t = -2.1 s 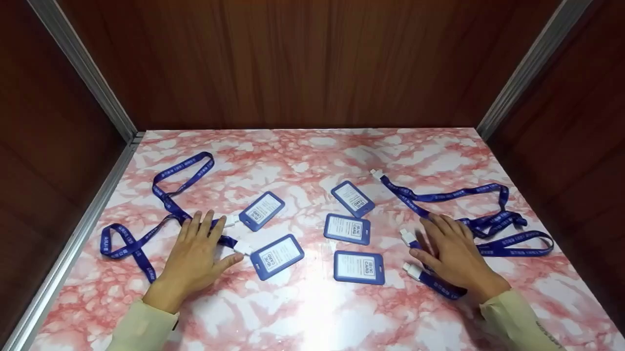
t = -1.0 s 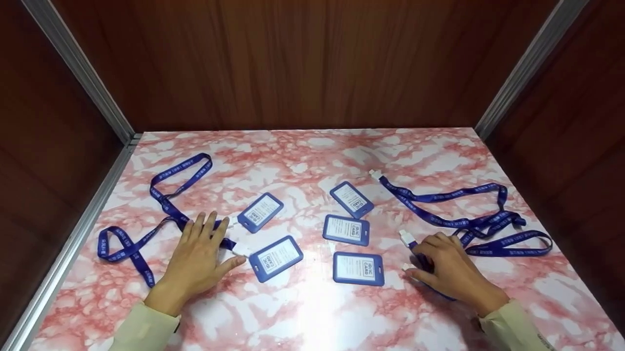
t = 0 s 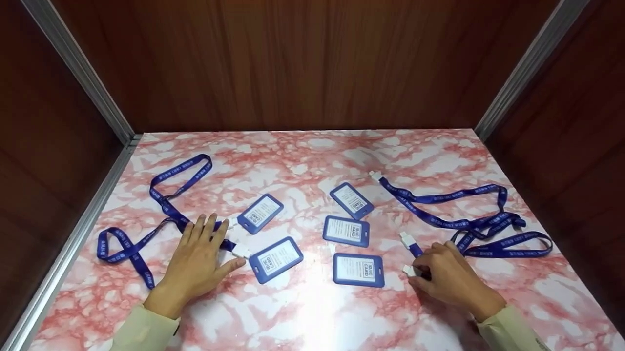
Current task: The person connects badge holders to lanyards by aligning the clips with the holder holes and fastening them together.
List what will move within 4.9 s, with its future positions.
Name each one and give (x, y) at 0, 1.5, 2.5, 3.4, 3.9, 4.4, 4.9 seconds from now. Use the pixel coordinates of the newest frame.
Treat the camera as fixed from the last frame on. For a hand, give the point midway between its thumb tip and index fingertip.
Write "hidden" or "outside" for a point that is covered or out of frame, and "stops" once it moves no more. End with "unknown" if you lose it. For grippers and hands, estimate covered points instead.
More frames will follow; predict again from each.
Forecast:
right hand: (417, 275) (411, 265) (409, 264) stops

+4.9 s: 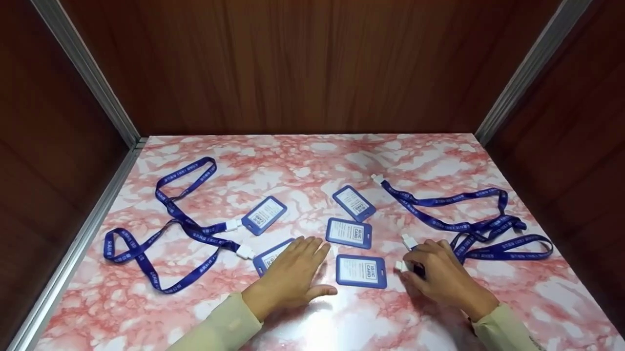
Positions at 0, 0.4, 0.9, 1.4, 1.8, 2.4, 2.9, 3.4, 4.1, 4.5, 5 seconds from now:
left hand: (337, 262) (342, 263) (351, 265) stops

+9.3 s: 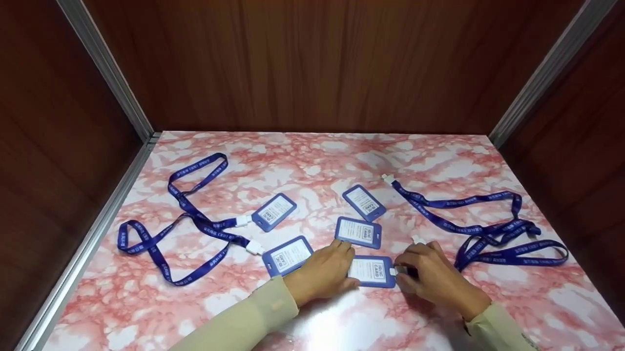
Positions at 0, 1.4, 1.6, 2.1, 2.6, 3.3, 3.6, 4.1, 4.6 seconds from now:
left hand: (361, 264) (349, 257) (346, 255) (339, 251) (335, 251) stops
right hand: (399, 268) (403, 264) (404, 263) (407, 257) (415, 249) (422, 243) (424, 241) (423, 243) (423, 249)

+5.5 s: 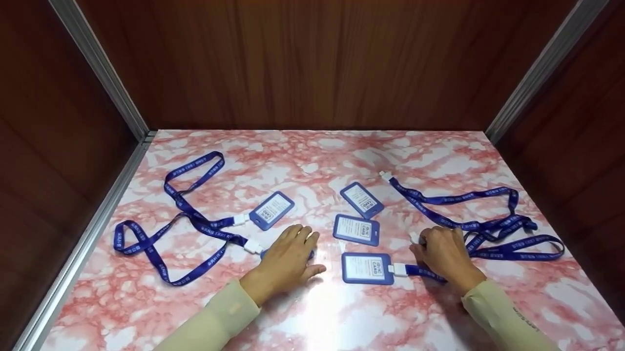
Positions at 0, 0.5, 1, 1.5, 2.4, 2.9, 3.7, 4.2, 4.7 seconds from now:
left hand: (326, 246) (327, 246) (330, 244) (333, 242) (344, 235) (348, 231) (351, 225) stops
right hand: (422, 244) (421, 244) (419, 243) (416, 242) (412, 242) stops

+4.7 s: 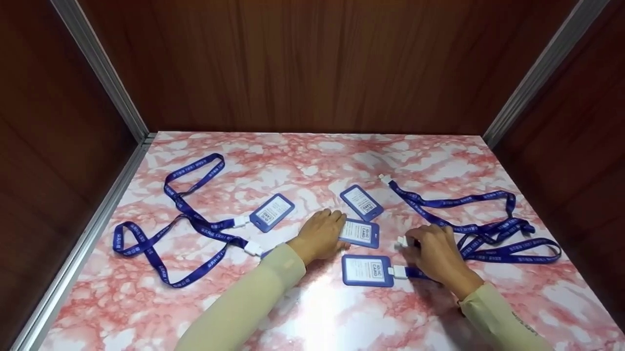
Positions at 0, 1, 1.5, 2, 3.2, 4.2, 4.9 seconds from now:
blue lanyard with white clip: (479, 236) (478, 236) (477, 236) (475, 236) (470, 237) stops
right hand: (409, 244) (405, 242) (404, 243) (401, 244) (397, 246) stops

